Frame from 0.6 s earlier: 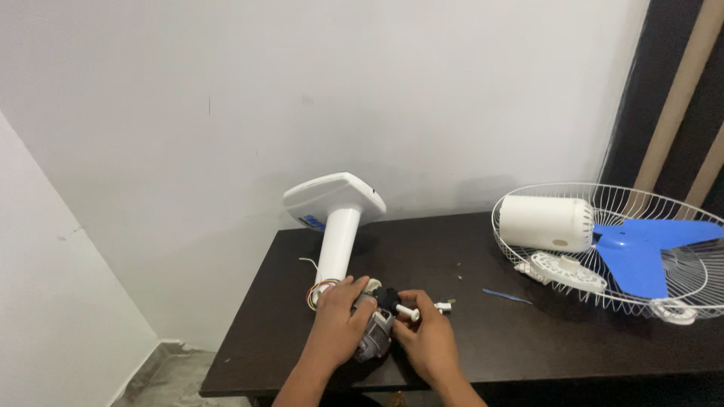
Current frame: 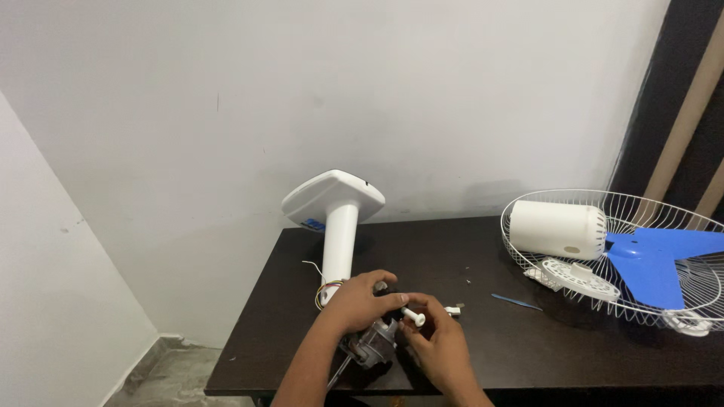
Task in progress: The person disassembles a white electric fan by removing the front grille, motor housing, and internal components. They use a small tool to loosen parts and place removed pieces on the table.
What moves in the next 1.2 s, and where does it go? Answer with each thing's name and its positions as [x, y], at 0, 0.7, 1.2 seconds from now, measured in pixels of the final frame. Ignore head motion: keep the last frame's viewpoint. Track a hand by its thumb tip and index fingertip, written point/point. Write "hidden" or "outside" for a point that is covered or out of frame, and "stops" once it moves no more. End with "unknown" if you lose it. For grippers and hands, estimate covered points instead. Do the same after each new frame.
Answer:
screwdriver: hidden [410, 355] [425, 378]
right hand: [405, 322]/[406, 301] [416, 388]/[411, 359] [432, 386]/[418, 372]

